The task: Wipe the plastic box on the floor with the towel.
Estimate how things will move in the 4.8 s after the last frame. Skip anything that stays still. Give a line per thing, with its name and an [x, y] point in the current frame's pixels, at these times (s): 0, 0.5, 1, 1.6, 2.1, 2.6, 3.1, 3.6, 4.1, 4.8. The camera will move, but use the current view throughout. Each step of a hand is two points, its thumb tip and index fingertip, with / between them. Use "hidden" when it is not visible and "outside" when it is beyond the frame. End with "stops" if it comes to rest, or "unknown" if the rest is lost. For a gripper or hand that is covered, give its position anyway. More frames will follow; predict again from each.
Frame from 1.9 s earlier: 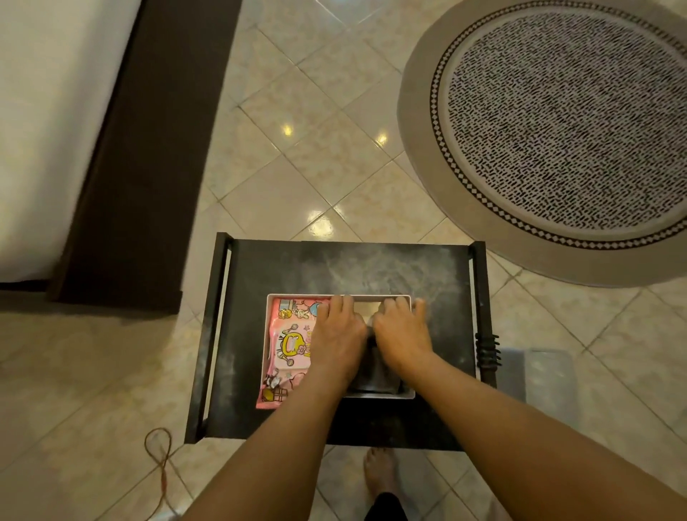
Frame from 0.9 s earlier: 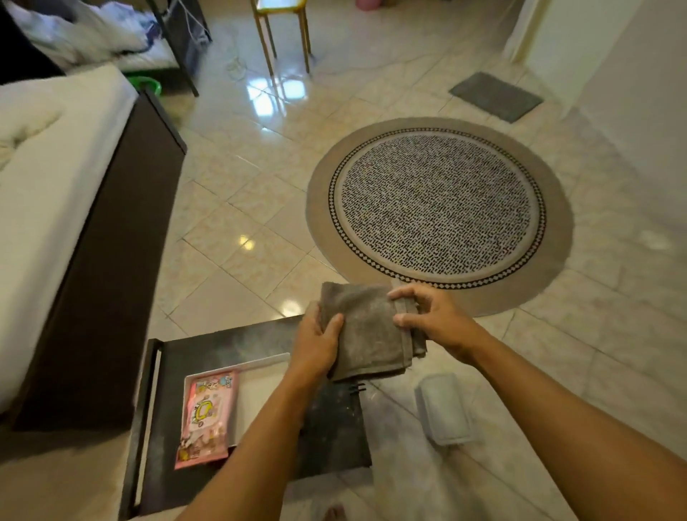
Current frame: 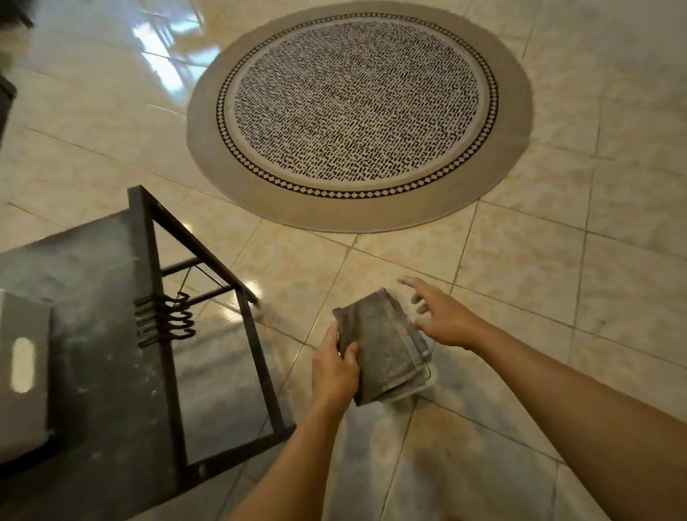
folded grey towel: [380, 346] [379, 360] [379, 371] [380, 379] [371, 369] [373, 377] [384, 375] [378, 371] [369, 365] [371, 368]
white lidded plastic box: [406, 381] [406, 381] [399, 386] [398, 390] [395, 391] [396, 388] [395, 391] [394, 390] [389, 386] [388, 388]
left hand: [357, 341]/[355, 318] [364, 353]/[329, 316] [398, 361]/[386, 320] [410, 367]/[408, 330] [395, 345]/[389, 311] [394, 358]/[384, 321] [405, 378]/[403, 340] [402, 358]/[402, 324] [387, 345]/[382, 312] [392, 348]/[391, 317]
right hand: [408, 320]/[395, 280] [422, 351]/[410, 309] [418, 367]/[403, 313] [422, 367]/[397, 317] [418, 366]/[398, 316] [416, 366]/[396, 313] stops

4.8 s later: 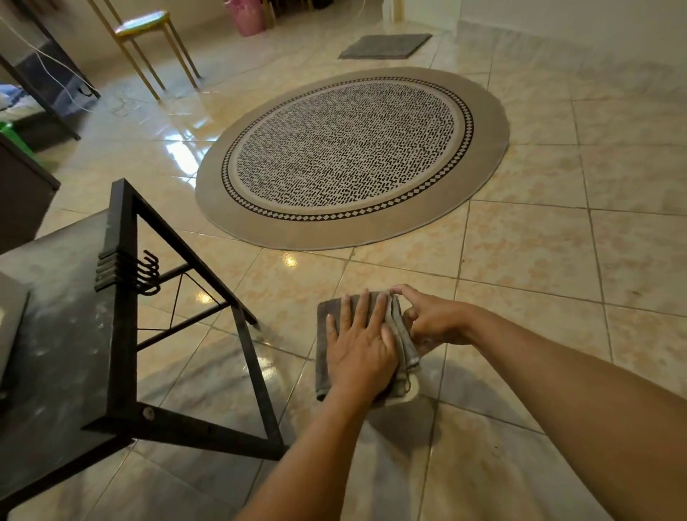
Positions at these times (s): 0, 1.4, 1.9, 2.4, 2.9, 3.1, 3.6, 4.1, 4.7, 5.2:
folded grey towel: [365, 347] [358, 379] [367, 389] [360, 381] [369, 376] [378, 372] [359, 368] [357, 384] [347, 349] [347, 352]
white lidded plastic box: [392, 376] [373, 347] [370, 343] [370, 344] [370, 341] [368, 341] [368, 341] [367, 346] [379, 375] [380, 376]
left hand: [385, 323]/[379, 288] [377, 357]/[361, 318] [404, 369]/[382, 328] [396, 360]/[372, 321] [382, 373]/[367, 330] [403, 366]/[383, 321] [387, 358]/[357, 317] [389, 373]/[371, 329] [375, 327]/[371, 291] [380, 338]/[372, 302]
right hand: [410, 341]/[384, 291] [403, 339]/[375, 294] [405, 339]/[374, 294] [402, 342]/[374, 293] [396, 346]/[373, 294] stops

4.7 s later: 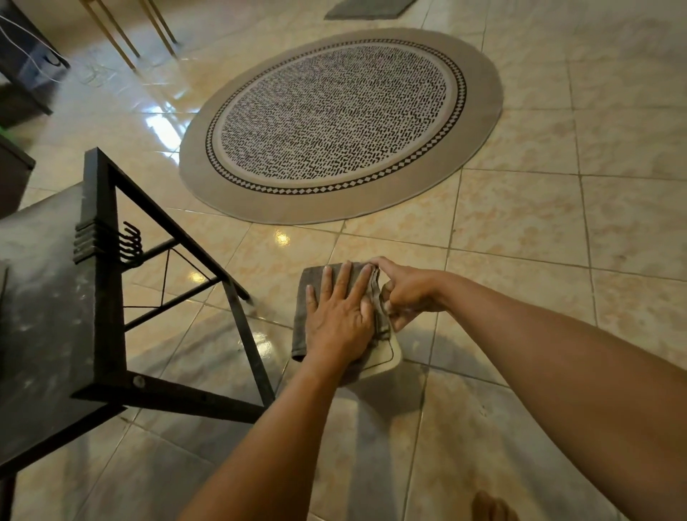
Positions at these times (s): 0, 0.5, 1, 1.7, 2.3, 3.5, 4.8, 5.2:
folded grey towel: [339, 318] [340, 320] [342, 324] [349, 330] [342, 326] [346, 371] [328, 321] [327, 320]
white lidded plastic box: [371, 342] [372, 342] [366, 338] [360, 339] [366, 339] [350, 314] [360, 341] [360, 343]
left hand: [367, 295]/[362, 260] [371, 306]/[363, 271] [377, 312]/[362, 275] [366, 314]/[358, 277] [361, 312]/[350, 274] [366, 354]/[347, 315] [344, 302]/[332, 270] [350, 300]/[338, 267]
right hand: [390, 310]/[358, 263] [389, 314]/[361, 262] [388, 314]/[358, 265] [378, 318]/[355, 266] [387, 313]/[358, 264] [382, 309]/[355, 266] [378, 313]/[352, 264] [381, 315]/[351, 264]

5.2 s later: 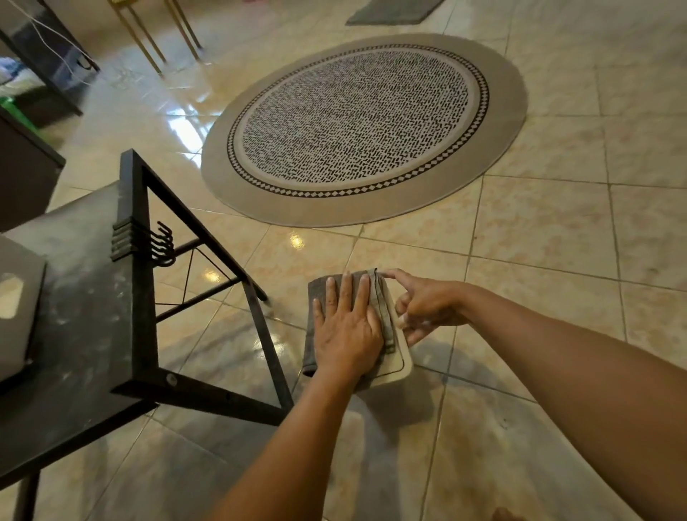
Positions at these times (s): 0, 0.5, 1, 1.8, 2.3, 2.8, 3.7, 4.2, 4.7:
folded grey towel: [348, 324] [353, 332] [346, 324] [351, 358] [355, 338] [347, 334] [345, 320] [348, 318] [342, 327]
white lidded plastic box: [380, 349] [379, 343] [380, 345] [372, 322] [390, 320] [397, 334] [388, 328] [384, 326] [380, 325]
left hand: [372, 306]/[359, 272] [394, 328]/[390, 290] [382, 309]/[361, 272] [394, 347]/[374, 308] [387, 347]/[395, 312] [393, 328]/[383, 287] [393, 334]/[390, 308] [384, 315]/[359, 281] [381, 321]/[370, 283]
right hand: [402, 322]/[373, 269] [404, 324]/[372, 271] [402, 324]/[372, 270] [406, 323]/[382, 268] [411, 270]/[398, 266] [426, 302]/[401, 272] [416, 302]/[394, 269] [409, 308]/[388, 277] [402, 310]/[385, 279]

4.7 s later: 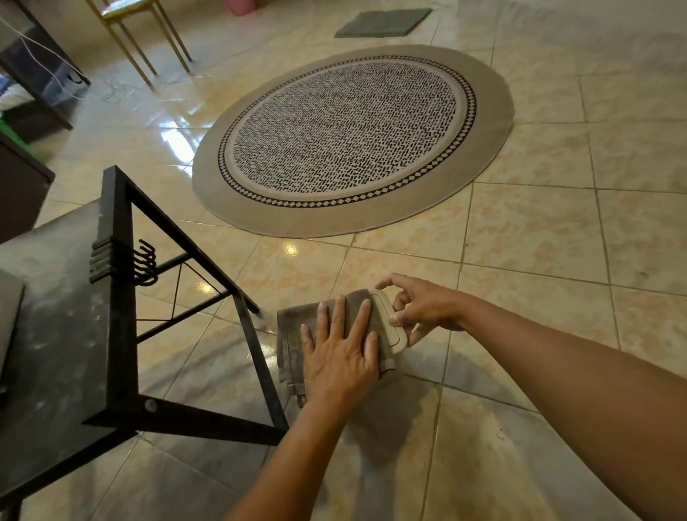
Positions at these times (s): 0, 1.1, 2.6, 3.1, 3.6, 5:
folded grey towel: [333, 341] [319, 336] [330, 338] [315, 331] [321, 350] [326, 332]
white lidded plastic box: [371, 337] [359, 333] [349, 336] [349, 330] [350, 327] [352, 334]
left hand: [372, 333]/[360, 295] [353, 324]/[344, 290] [367, 324]/[353, 290] [345, 315]/[334, 281] [370, 339]/[350, 300] [366, 320]/[362, 283]

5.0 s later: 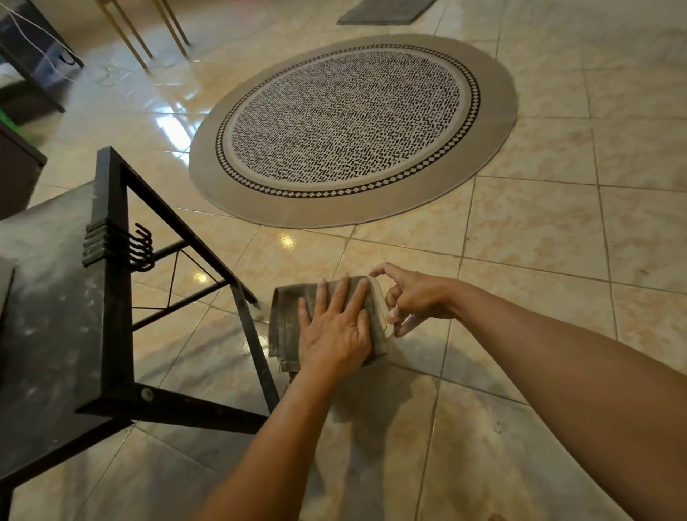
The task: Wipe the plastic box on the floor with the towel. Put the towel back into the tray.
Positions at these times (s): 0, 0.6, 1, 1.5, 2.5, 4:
folded grey towel: [326, 323] [339, 329] [328, 334] [318, 327] [341, 320] [345, 327]
white lidded plastic box: [352, 325] [351, 327] [350, 327] [346, 325] [376, 334] [376, 334]
left hand: [367, 311]/[364, 274] [382, 319]/[376, 280] [372, 323]/[363, 285] [355, 307]/[343, 274] [322, 305]/[313, 319] [322, 315]/[316, 318]
right hand: [394, 319]/[366, 277] [396, 318]/[363, 279] [391, 317]/[363, 275] [389, 317]/[364, 272] [386, 294]/[390, 300] [386, 286]/[393, 247]

